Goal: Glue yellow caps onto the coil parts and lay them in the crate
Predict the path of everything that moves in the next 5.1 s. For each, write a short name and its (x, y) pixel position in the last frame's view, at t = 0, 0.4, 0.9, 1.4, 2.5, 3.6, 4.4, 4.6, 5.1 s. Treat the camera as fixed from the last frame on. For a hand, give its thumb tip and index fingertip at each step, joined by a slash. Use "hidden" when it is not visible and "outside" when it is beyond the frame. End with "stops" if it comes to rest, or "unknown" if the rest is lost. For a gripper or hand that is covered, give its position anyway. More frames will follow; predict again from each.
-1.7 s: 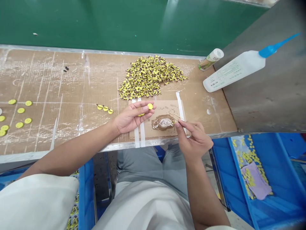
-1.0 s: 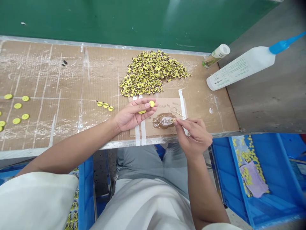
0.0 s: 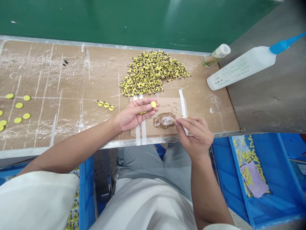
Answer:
yellow round cap: (153, 104) (156, 107) (157, 111) (157, 111) (156, 111) (155, 107) (173, 115) (172, 119) (143, 132)
yellow and black coil part: (174, 119) (183, 118) (166, 110) (162, 110) (159, 111) (157, 107) (176, 115) (175, 120) (146, 131)
yellow round cap: (143, 113) (144, 115) (144, 117) (145, 117) hidden hidden (151, 127) (152, 134) (125, 151)
left hand: (150, 107)/(156, 101) (153, 108)/(158, 104) (155, 110)/(160, 109) (155, 110)/(160, 109) (154, 111)/(159, 109) (156, 110)/(159, 107) (185, 125)/(172, 118) (187, 130)/(171, 123) (149, 145)/(143, 136)
right hand: (177, 125)/(176, 120) (187, 120)/(192, 116) (169, 115)/(174, 109) (166, 114)/(169, 109) (163, 115)/(165, 112) (160, 111)/(159, 108) (184, 118)/(190, 113) (183, 123)/(189, 119) (152, 135)/(152, 130)

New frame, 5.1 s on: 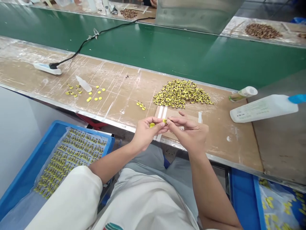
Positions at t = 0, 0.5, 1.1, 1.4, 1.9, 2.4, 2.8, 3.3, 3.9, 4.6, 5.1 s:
yellow round cap: (164, 121) (147, 120) (142, 120) (143, 118) (146, 111) stops
yellow and black coil part: (166, 121) (149, 120) (143, 120) (144, 118) (146, 109) stops
yellow round cap: hidden hidden hidden hidden hidden hidden (133, 130) (149, 129) (166, 120) (177, 119) (173, 126)
yellow round cap: (152, 125) (134, 126) (128, 126) (129, 127) (125, 129) (125, 129) (131, 131) hidden hidden (171, 116) (167, 120)
left hand: (167, 124)/(164, 123) (147, 122)/(146, 122) (140, 123)/(140, 122) (138, 121)/(140, 119) (122, 120)/(129, 118) (122, 120)/(129, 117) (129, 121)/(137, 119) (146, 129)/(150, 124) (166, 122)/(168, 117) (175, 119)/(179, 119) (170, 126)/(176, 126)
right hand: (169, 123)/(170, 120) (150, 121)/(150, 118) (144, 121)/(144, 117) (144, 117)/(147, 112) (146, 111)/(147, 110) (142, 118)/(143, 114) (137, 132)/(134, 128) (151, 128)/(154, 120) (176, 128)/(178, 121) (194, 103)/(192, 102) (192, 106)/(191, 102)

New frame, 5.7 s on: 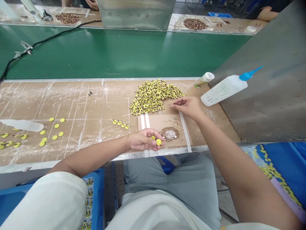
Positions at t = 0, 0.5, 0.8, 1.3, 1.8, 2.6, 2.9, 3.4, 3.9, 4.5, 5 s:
yellow round cap: (159, 142) (156, 140) (157, 137) (158, 136) (158, 136) (158, 136) (159, 135) (159, 135) (161, 137) stops
yellow and black coil part: (172, 105) (179, 108) (185, 131) (177, 136) (175, 135) (176, 134) (174, 134) (179, 135) (168, 137) (164, 137) (163, 138)
left hand: (155, 143)/(162, 140) (153, 142)/(159, 139) (154, 139)/(159, 135) (155, 138)/(159, 134) (155, 138)/(159, 133) (155, 137)/(160, 133) (156, 137)/(160, 132) (157, 138)/(162, 133) stops
right hand: (172, 107)/(174, 105) (180, 109)/(182, 106) (188, 133)/(192, 129) (179, 138)/(181, 134) (178, 137)/(179, 134) (179, 137)/(180, 133) (178, 137)/(178, 134) (182, 136)/(186, 133) (171, 139)/(175, 135) (167, 141)/(171, 137) (166, 142)/(169, 139)

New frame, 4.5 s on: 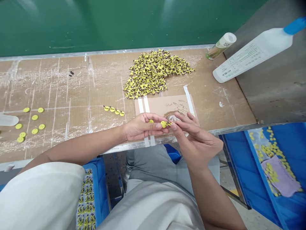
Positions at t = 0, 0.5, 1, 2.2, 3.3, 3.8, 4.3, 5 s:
yellow round cap: (164, 125) (163, 125) (163, 126) (171, 117) (166, 135) (159, 143) (152, 147) (143, 151)
yellow and black coil part: (168, 124) (167, 125) (166, 126) (173, 117) (169, 134) (162, 141) (155, 146) (146, 151)
yellow round cap: (152, 121) (151, 121) (150, 122) (153, 120) (151, 167) (146, 177) (139, 181) (130, 182)
left hand: (161, 126)/(167, 121) (161, 126)/(166, 121) (161, 127)/(165, 122) (172, 120)/(166, 119) (177, 151)/(170, 142) (168, 161)/(160, 147) (159, 166)/(151, 145) (147, 169)/(142, 151)
right hand: (172, 128)/(177, 124) (170, 130)/(175, 127) (170, 129)/(173, 127) (179, 121)/(183, 119) (177, 141)/(184, 139) (169, 147)/(174, 144) (159, 151)/(161, 148) (148, 157)/(150, 149)

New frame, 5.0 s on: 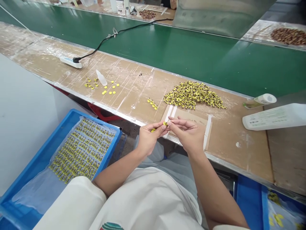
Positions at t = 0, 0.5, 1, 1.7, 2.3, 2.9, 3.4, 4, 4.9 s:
yellow round cap: (165, 124) (155, 122) (157, 111) stops
yellow and black coil part: (167, 125) (156, 121) (158, 110) stops
yellow round cap: hidden hidden (139, 128) (138, 127) (155, 129) (184, 145) (176, 126) (168, 118) (174, 123)
yellow and black coil part: hidden hidden hidden hidden hidden hidden hidden (196, 106) (207, 116)
yellow round cap: (153, 130) (143, 129) (139, 131) (138, 130) (149, 132) (174, 144) (170, 135) (164, 125) (169, 132)
left hand: (166, 126)/(165, 122) (155, 124)/(154, 120) (137, 121)/(142, 119) (136, 122)/(142, 119) (151, 125)/(156, 122) (185, 149)/(186, 142) (175, 127)/(176, 122) (168, 119)/(168, 115) (173, 125)/(173, 120)
right hand: (169, 123)/(170, 123) (157, 121)/(158, 119) (160, 111)/(161, 109) (145, 130)/(144, 125) (157, 130)/(159, 126) (187, 146)/(189, 139) (198, 121)/(197, 121) (195, 108)/(197, 106) (208, 118)/(210, 112)

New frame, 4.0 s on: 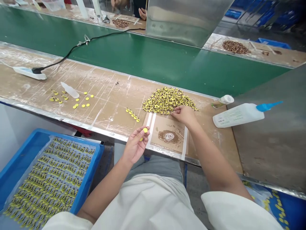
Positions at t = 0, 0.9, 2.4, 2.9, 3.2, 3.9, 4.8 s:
yellow round cap: (145, 130) (151, 135) (155, 137) (155, 137) (155, 137) (155, 138) (162, 143)
yellow and black coil part: (173, 112) (182, 122) (172, 136) (171, 136) (173, 136) (177, 136) (166, 144)
yellow round cap: (141, 139) (147, 145) hidden hidden hidden hidden hidden
left hand: (144, 131)/(145, 127) (151, 137)/(150, 131) (156, 139)/(156, 134) (155, 139)/(156, 134) (155, 139)/(156, 134) (155, 140)/(156, 135) (161, 144)/(164, 139)
right hand: (172, 114)/(174, 111) (183, 124)/(184, 118) (175, 138)/(177, 134) (175, 138)/(176, 134) (176, 138)/(176, 134) (180, 138)/(183, 135) (169, 146)/(171, 142)

